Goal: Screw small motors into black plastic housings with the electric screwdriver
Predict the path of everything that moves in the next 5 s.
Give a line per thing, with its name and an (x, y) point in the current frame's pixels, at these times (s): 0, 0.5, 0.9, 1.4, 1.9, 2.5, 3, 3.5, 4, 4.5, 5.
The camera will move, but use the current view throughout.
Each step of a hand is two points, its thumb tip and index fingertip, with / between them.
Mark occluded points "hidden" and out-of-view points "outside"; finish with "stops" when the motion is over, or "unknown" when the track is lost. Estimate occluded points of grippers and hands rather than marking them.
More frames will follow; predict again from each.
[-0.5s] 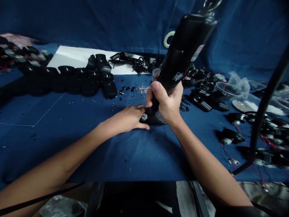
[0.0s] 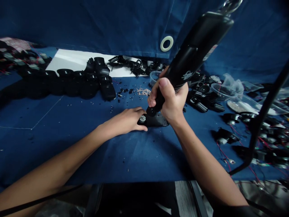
black electric screwdriver: (185, 63) (167, 72) (176, 74) (166, 74) (213, 104) (184, 113) (179, 118) (187, 122) (185, 118) stops
oblong black housing with motor: (153, 121) (153, 121) (153, 121) (153, 121) (153, 121) (153, 121) (153, 121) (153, 121) (153, 121) (140, 114) (145, 116)
left hand: (149, 129)/(148, 115) (149, 129)/(147, 114) (149, 129)/(150, 115) (148, 129)/(149, 117) (145, 130)/(147, 114) (186, 129)/(179, 110) (177, 128)/(175, 119) (181, 124)/(185, 118) (156, 117)/(155, 98) (138, 123)/(139, 106) (140, 122)/(139, 104)
right hand: (159, 77)/(154, 75) (143, 89)/(146, 86) (144, 115)/(149, 114) (147, 114)/(153, 115) (186, 99)/(179, 106) (158, 120)/(154, 128) (227, 137)/(239, 130) (226, 126)/(229, 118) (203, 120)/(203, 109) (141, 122)/(138, 106) (149, 122)/(147, 109)

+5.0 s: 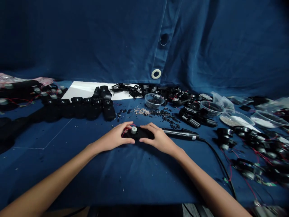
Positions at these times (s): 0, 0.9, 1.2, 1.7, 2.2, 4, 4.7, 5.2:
oblong black housing with motor: (139, 134) (146, 137) (141, 136) (141, 148) (128, 161) hidden hidden hidden
round black motor housing with red wires: hidden hidden hidden hidden hidden hidden (259, 132) (172, 145)
left hand: (134, 140)/(134, 123) (143, 145)/(135, 123) (136, 140)/(132, 125) (133, 162)/(132, 139) (121, 178)/(125, 149) (114, 159)/(114, 148) (110, 146)/(110, 138) (160, 172)/(163, 142)
right hand: (142, 140)/(140, 127) (153, 148)/(148, 137) (147, 149)/(146, 135) (147, 164)/(145, 140) (132, 173)/(126, 148) (234, 152)/(243, 149) (254, 132)/(260, 129) (175, 150)/(171, 148)

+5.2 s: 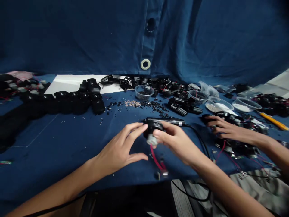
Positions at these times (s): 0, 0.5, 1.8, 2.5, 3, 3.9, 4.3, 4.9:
round black motor housing with red wires: (154, 130) (134, 125) (136, 122) stops
left hand: (144, 154)/(145, 127) (134, 131)/(138, 122) (129, 117)/(134, 115) (132, 125)/(136, 118) (132, 127)/(136, 118) (135, 130)/(133, 120) (133, 116)/(133, 117) (135, 124)/(136, 119)
right hand: (155, 133)/(154, 132) (140, 105)/(140, 105) (141, 115)/(138, 115) (157, 106)/(156, 107) (157, 104)/(158, 104) (143, 114)/(145, 116) (140, 119)/(138, 120) (139, 122)/(136, 120)

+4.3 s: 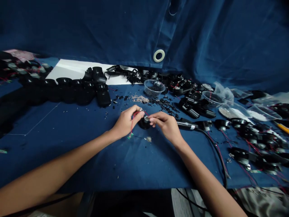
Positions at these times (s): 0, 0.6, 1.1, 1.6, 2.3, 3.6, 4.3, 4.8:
left hand: (143, 114)/(143, 115) (144, 123)/(145, 117) (143, 127)/(145, 120) (142, 126)/(145, 120) (140, 125)/(144, 120) (139, 122)/(145, 118) (140, 119)/(142, 117) (139, 119)/(142, 119)
right hand: (151, 118)/(148, 119) (149, 121)/(146, 119) (148, 125)/(147, 126) (146, 126)/(145, 127) (145, 126)/(145, 126) (148, 128)/(146, 130) (149, 127)/(147, 127) (149, 127)/(146, 127)

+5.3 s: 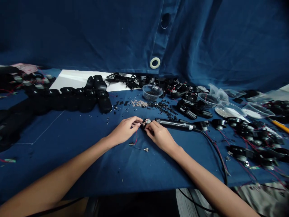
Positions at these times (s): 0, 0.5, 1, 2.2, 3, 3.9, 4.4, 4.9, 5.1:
left hand: (141, 124)/(144, 122) (140, 124)/(145, 123) (144, 127)/(144, 125) (142, 125)/(143, 120) (146, 129)/(146, 128) (145, 131)/(148, 132) (144, 130)/(146, 130) (143, 126)/(145, 127) (143, 126)/(146, 128)
right hand: (147, 130)/(147, 130) (147, 130)/(146, 130) (148, 129)/(148, 130) (156, 128)/(154, 127) (155, 129)/(152, 130) (152, 132)/(149, 127) (149, 131)/(146, 131) (148, 127)/(146, 126) (152, 125)/(151, 124)

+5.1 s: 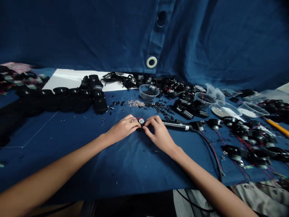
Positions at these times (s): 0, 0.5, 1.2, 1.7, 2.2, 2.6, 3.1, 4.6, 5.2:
black electric screwdriver: (171, 125) (168, 124) (178, 110) (173, 115) (163, 117) (161, 119) (161, 118) (159, 121) (159, 121)
round black motor housing with red wires: (141, 124) (136, 131) stops
left hand: (139, 127)/(141, 128) (132, 134)/(137, 135) (135, 116)/(138, 115) (135, 110)/(135, 111) (135, 111)/(135, 113) (135, 113)/(135, 115) (138, 113)/(137, 112) (132, 135)/(135, 135) (131, 135)/(134, 135)
right hand: (147, 126)/(147, 125) (172, 119)/(172, 125) (187, 107)/(180, 108) (180, 111)/(174, 112) (170, 113)/(164, 116) (167, 114)/(161, 117) (166, 114)/(158, 117) (139, 138)/(135, 136) (151, 127)/(151, 128)

